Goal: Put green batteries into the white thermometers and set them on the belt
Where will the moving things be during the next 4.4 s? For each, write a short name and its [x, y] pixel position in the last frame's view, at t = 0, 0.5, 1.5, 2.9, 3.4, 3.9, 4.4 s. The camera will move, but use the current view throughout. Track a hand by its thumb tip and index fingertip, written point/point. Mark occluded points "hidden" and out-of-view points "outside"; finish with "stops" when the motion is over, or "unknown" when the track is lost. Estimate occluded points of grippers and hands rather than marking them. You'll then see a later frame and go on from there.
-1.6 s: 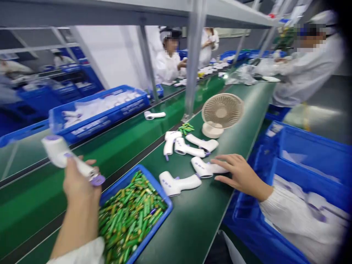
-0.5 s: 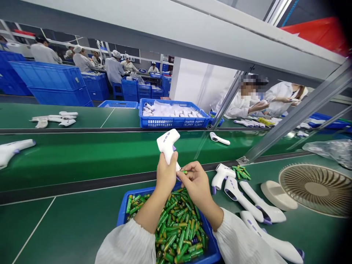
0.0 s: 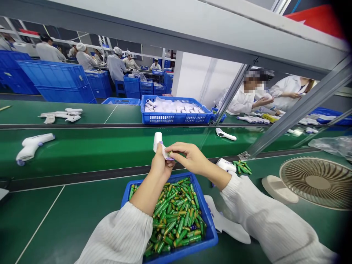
white and purple thermometer: [160, 145] [168, 148] [178, 150] [146, 134] [146, 134] [156, 137] [157, 132]
left hand: [161, 142]/[167, 150] [167, 144]/[172, 151] [183, 148]/[183, 160] [217, 161]/[218, 156] [222, 190]/[222, 181] [112, 141]/[107, 145] [85, 122]/[94, 131]
right hand: [170, 155]/[164, 151] [181, 166]/[170, 159] [193, 172]/[190, 167] [170, 156]/[171, 157] [171, 136]/[172, 141] [161, 142]/[169, 139] [162, 136]/[162, 133]

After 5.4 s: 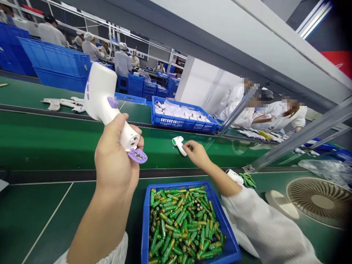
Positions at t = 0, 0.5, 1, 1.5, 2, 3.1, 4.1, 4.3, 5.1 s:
white and purple thermometer: hidden [262, 244] [262, 244] [262, 244] [262, 244] [262, 244] [263, 181] [216, 154] [214, 157]
white and purple thermometer: [179, 144] [272, 153] stops
white and purple thermometer: [110, 110] [205, 156] [228, 158] [205, 164] [220, 167] [243, 174] [213, 147] stops
green battery: hidden [199, 189] [206, 186] [186, 173] hidden hidden hidden hidden hidden
left hand: [125, 116]/[130, 120] [181, 148]/[185, 157] [205, 164]/[199, 168] [182, 159]/[192, 164] [203, 165]/[203, 173] [219, 172]/[214, 187] [233, 173]/[229, 182] [218, 160]/[210, 162] [205, 153]/[206, 161]
right hand: [183, 152]/[182, 153] [201, 191]/[197, 191] [208, 187]/[205, 191] [197, 208]/[198, 210] [213, 191]/[211, 180] [221, 196]/[223, 194] [249, 199]/[251, 186] [225, 193]/[222, 186] [212, 183]/[210, 192]

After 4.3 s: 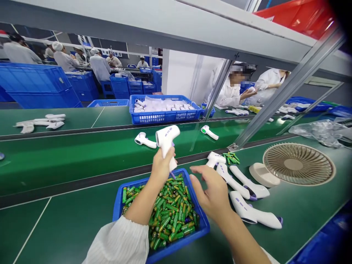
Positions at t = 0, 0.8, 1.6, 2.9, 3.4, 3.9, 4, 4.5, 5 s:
white and purple thermometer: [168, 144] [168, 146] [161, 148] [160, 151] [179, 127] stops
white and purple thermometer: [2, 156] [2, 156] [2, 156] [2, 156] [2, 156] hidden hidden [151, 143] [122, 151]
green battery: hidden hidden hidden hidden hidden [164, 187] [171, 171] [162, 164] [155, 157]
left hand: [178, 148]/[177, 151] [167, 144]/[174, 150] [159, 146]/[168, 149] [161, 149]/[167, 155] [112, 145]/[103, 144] unknown
right hand: [188, 178]/[186, 171] [175, 171]/[177, 179] [181, 171]/[176, 166] [174, 164]/[172, 162] [169, 193]/[164, 191] [169, 186]/[167, 187] [174, 174]/[172, 175] [169, 169]/[173, 171] [167, 192]/[167, 190]

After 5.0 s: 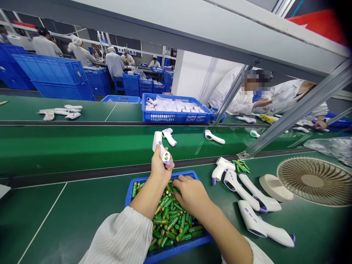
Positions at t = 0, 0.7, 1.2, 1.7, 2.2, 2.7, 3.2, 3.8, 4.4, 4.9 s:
white and purple thermometer: [161, 147] [170, 148] [173, 149] [178, 147] [178, 139] [183, 133] stops
white and purple thermometer: hidden outside outside outside outside outside [114, 144] [167, 146] [159, 147] [160, 147]
green battery: hidden hidden hidden hidden hidden hidden hidden [181, 163] [166, 156] [168, 157]
left hand: [159, 145]/[167, 149] [172, 147]/[178, 154] [176, 147]/[182, 156] [179, 150]/[185, 161] [176, 144]/[172, 149] unknown
right hand: [176, 192]/[175, 190] [185, 166]/[183, 162] [189, 169]/[187, 166] [185, 168]/[182, 163] [181, 165]/[178, 166] [165, 191]/[165, 190] [171, 181]/[169, 180] [188, 168]/[185, 165] [176, 189]/[176, 187] [171, 193]/[169, 191]

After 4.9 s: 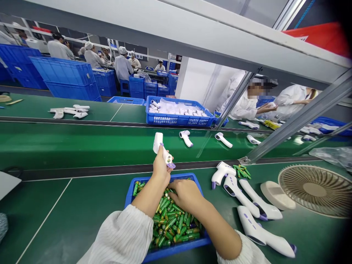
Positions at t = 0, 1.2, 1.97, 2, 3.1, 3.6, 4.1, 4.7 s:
white and purple thermometer: [162, 148] [173, 152] [157, 137] [158, 138] [181, 139] stops
white and purple thermometer: [221, 173] [221, 173] [222, 168] [221, 168] [177, 142] [171, 146] [175, 146] [175, 150]
green battery: hidden hidden hidden hidden [182, 169] [175, 158] hidden hidden
left hand: [161, 146]/[167, 151] [177, 152]/[181, 163] [165, 147]/[163, 143] [169, 147]/[167, 146] [179, 141]/[182, 147] [169, 144]/[176, 148] [174, 144]/[181, 149] [175, 147]/[181, 152]
right hand: [170, 194]/[169, 193] [181, 165]/[179, 164] [211, 176]/[211, 172] [212, 175]/[211, 171] [183, 170]/[185, 180] [181, 187]/[185, 189] [186, 167]/[183, 166] [187, 167]/[180, 159]

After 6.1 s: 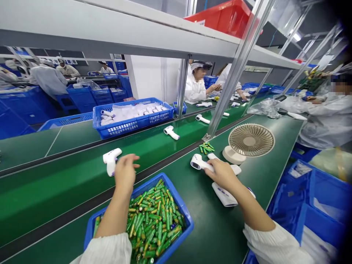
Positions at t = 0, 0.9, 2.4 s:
white and purple thermometer: [201, 164] [125, 158] [138, 160]
left hand: [134, 155]/[135, 155] [121, 153]/[131, 152] [135, 156]/[144, 160]
right hand: [206, 168]/[207, 165] [150, 194]/[151, 197] [142, 178]/[146, 166]

